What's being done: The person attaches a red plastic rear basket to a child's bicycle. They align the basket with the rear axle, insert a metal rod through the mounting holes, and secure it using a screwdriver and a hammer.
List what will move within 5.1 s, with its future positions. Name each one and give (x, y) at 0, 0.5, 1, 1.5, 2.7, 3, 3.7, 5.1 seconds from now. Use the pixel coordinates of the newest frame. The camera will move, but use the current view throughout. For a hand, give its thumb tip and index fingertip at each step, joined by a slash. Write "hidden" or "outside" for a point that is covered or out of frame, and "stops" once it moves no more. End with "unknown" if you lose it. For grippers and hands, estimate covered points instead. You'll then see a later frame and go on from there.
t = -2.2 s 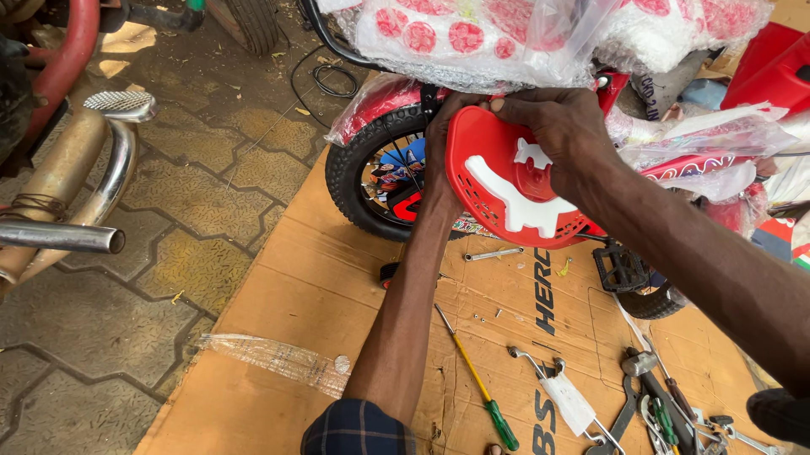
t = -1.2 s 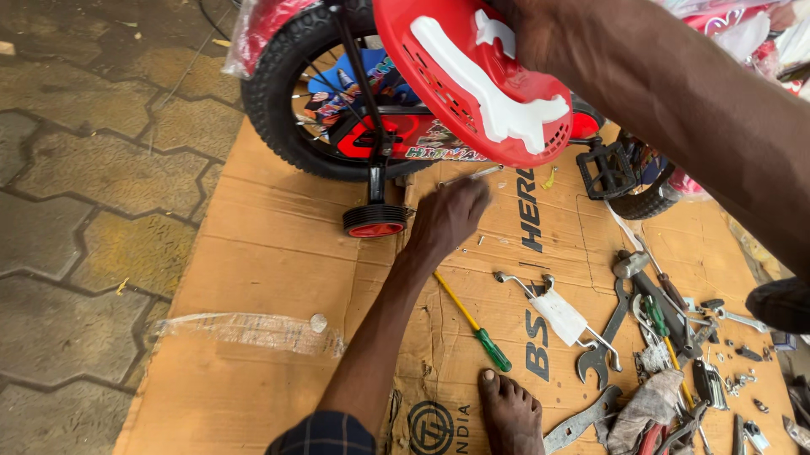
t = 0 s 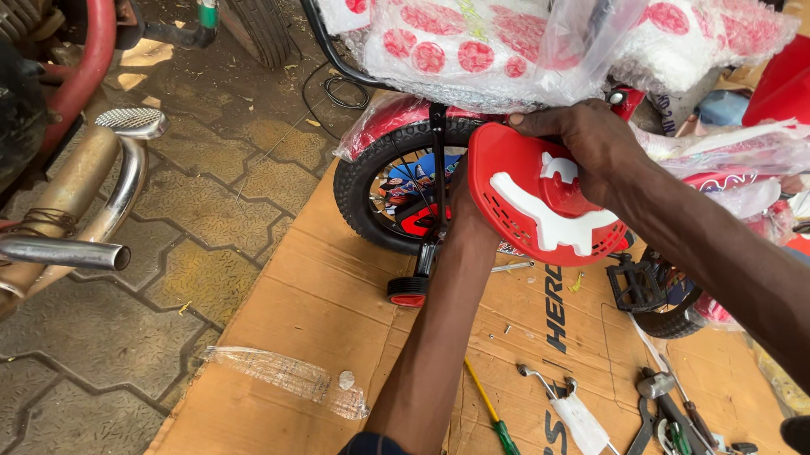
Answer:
red plastic basket panel with white cat figure: (542, 196) (538, 201) (536, 202) (534, 200) (535, 201) (513, 197) (526, 197) (522, 187)
left hand: (484, 139)/(504, 133) (483, 128)/(502, 132) (484, 136)/(507, 136) (478, 130)/(497, 119) (490, 124)/(512, 124) (481, 154)/(507, 151) (441, 122)/(517, 119) (486, 161)/(502, 154)
right hand: (517, 121)/(513, 125) (515, 130)/(512, 135) (512, 132)/(510, 135) (513, 129)/(510, 136) (515, 131)/(510, 136) (515, 148)/(524, 139) (599, 136)/(599, 132) (586, 113)/(574, 112)

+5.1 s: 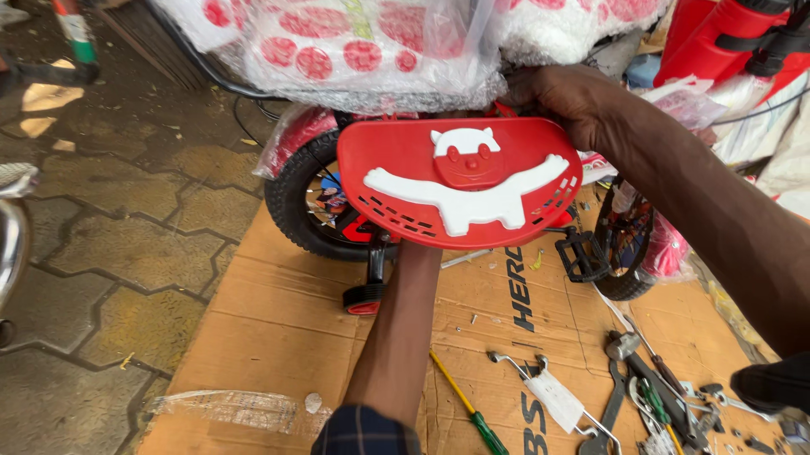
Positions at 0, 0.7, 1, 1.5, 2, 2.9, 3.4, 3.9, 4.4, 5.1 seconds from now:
red plastic basket panel with white cat figure: (461, 181) (454, 185) (455, 188) (445, 187) (468, 169) (470, 170) (458, 172) (448, 182) stops
left hand: (421, 159)/(438, 149) (430, 167)/(445, 159) (429, 165)/(443, 157) (426, 166)/(437, 158) (435, 161)/(446, 154) (435, 155)/(444, 149) (409, 148)/(413, 143) (381, 170)/(379, 167) (385, 190)/(376, 196) (382, 186)/(379, 192)
right hand: (505, 98)/(495, 98) (499, 109)/(492, 114) (498, 104)/(487, 104) (496, 130)/(503, 92) (501, 294)/(491, 288) (492, 318)/(493, 310) (524, 97)/(526, 88) (502, 117)/(501, 109) (497, 118)/(499, 108) (495, 109)/(492, 94)

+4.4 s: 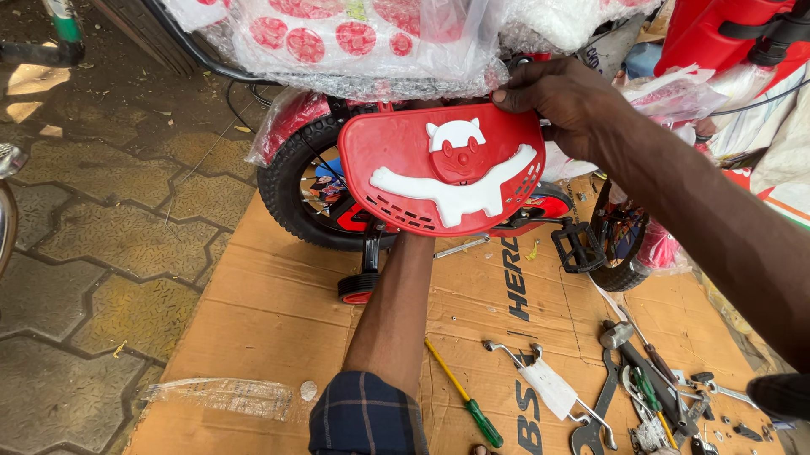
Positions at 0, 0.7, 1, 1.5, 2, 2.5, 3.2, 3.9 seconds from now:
red plastic basket panel with white cat figure: (443, 168) (443, 163) (444, 166) (444, 164) (440, 163) (440, 157) (453, 157) (459, 160)
left hand: (382, 172)/(373, 178) (379, 167)/(375, 173) (384, 170)/(374, 173) (377, 167)/(369, 171) (367, 165)/(359, 167) (447, 222)/(438, 216) (448, 311)/(449, 304) (447, 311)/(444, 302)
right hand: (497, 98)/(499, 87) (495, 88)/(492, 73) (494, 92)/(491, 78) (493, 93)/(486, 81) (490, 95)/(486, 91) (484, 386)/(486, 374) (504, 83)/(491, 74) (511, 86)/(500, 75)

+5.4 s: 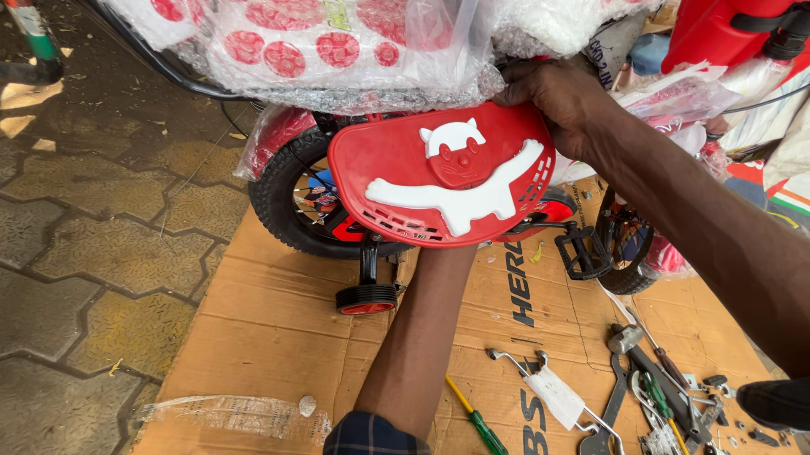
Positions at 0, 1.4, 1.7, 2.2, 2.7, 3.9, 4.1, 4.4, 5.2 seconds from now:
red plastic basket panel with white cat figure: (443, 173) (441, 172) (442, 170) (443, 170) (440, 170) (441, 168) (440, 168) (440, 168) (431, 157)
left hand: (463, 150)/(473, 148) (455, 145)/(465, 140) (457, 146)/(467, 140) (453, 152)/(463, 146) (455, 153)/(465, 146) (451, 155)/(460, 145) (449, 154)/(458, 144) (444, 157)/(453, 147) (400, 215)/(331, 205)
right hand: (499, 96)/(486, 82) (491, 96)/(478, 86) (492, 95)/(480, 83) (498, 93)/(484, 80) (498, 94)/(488, 77) (498, 94)/(498, 71) (495, 95)/(485, 77) (494, 96)/(492, 73) (468, 306)/(463, 284)

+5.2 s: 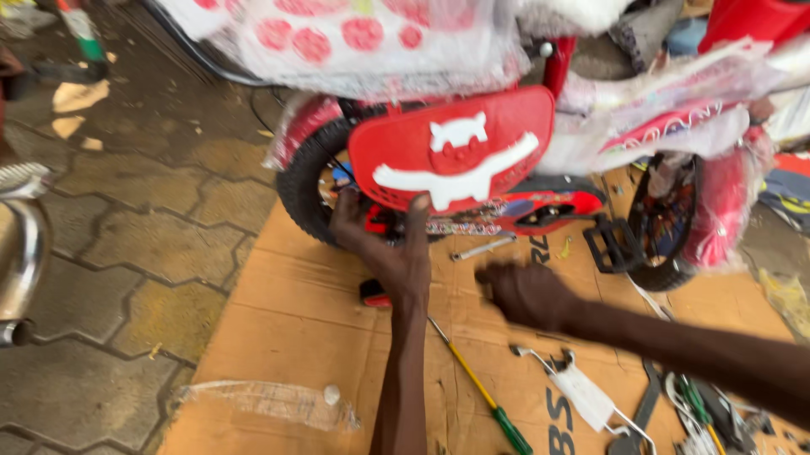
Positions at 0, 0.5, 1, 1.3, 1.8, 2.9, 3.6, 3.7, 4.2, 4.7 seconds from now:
red plastic basket panel with white cat figure: (452, 149) (462, 148) (481, 147) (452, 142) (446, 161) (446, 152) (444, 151) stops
yellow screwdriver with green handle: (476, 383) (461, 366) (527, 340) (536, 352) (628, 284) (647, 151) (606, 159) stops
left hand: (421, 206)/(353, 197) (425, 181)/(359, 178) (555, 147)/(516, 87) (476, 141)/(458, 85) (530, 133)/(507, 109) (541, 85)/(512, 81) (533, 86)/(515, 95) (531, 86)/(515, 90) (528, 88)/(511, 103) (524, 89)/(510, 100)
right hand: (488, 301)/(483, 279) (487, 397)/(476, 367) (556, 347)/(542, 344) (564, 365)/(544, 352) (673, 300)/(644, 272) (682, 241)/(664, 177) (659, 269)/(631, 182) (667, 266)/(633, 185) (665, 260)/(643, 181) (658, 216)/(652, 183)

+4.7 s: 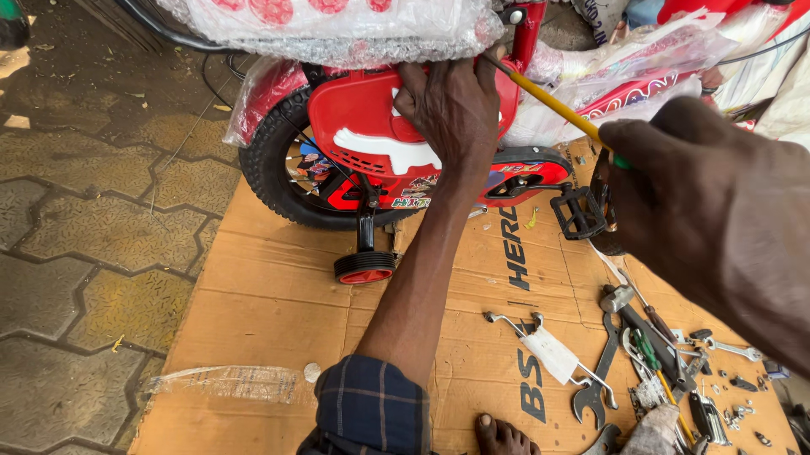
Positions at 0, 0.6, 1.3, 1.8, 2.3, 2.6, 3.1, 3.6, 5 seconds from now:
yellow screwdriver with green handle: (576, 119) (578, 121) (605, 124) (598, 120) (587, 121) (577, 125) (597, 115) (595, 119) (575, 133)
left hand: (493, 54)/(479, 65) (494, 55)/(479, 53) (502, 52)/(480, 49) (499, 50)/(480, 49) (498, 48)/(485, 54) (496, 49)/(484, 66) (495, 49)/(483, 59) stops
right hand: (625, 179)/(619, 147) (611, 174)/(610, 135) (629, 166)/(631, 130) (629, 175)/(626, 137) (626, 190)/(612, 140) (619, 183)/(607, 143) (639, 143)/(644, 133) (628, 138)/(642, 157) (599, 188)/(598, 155)

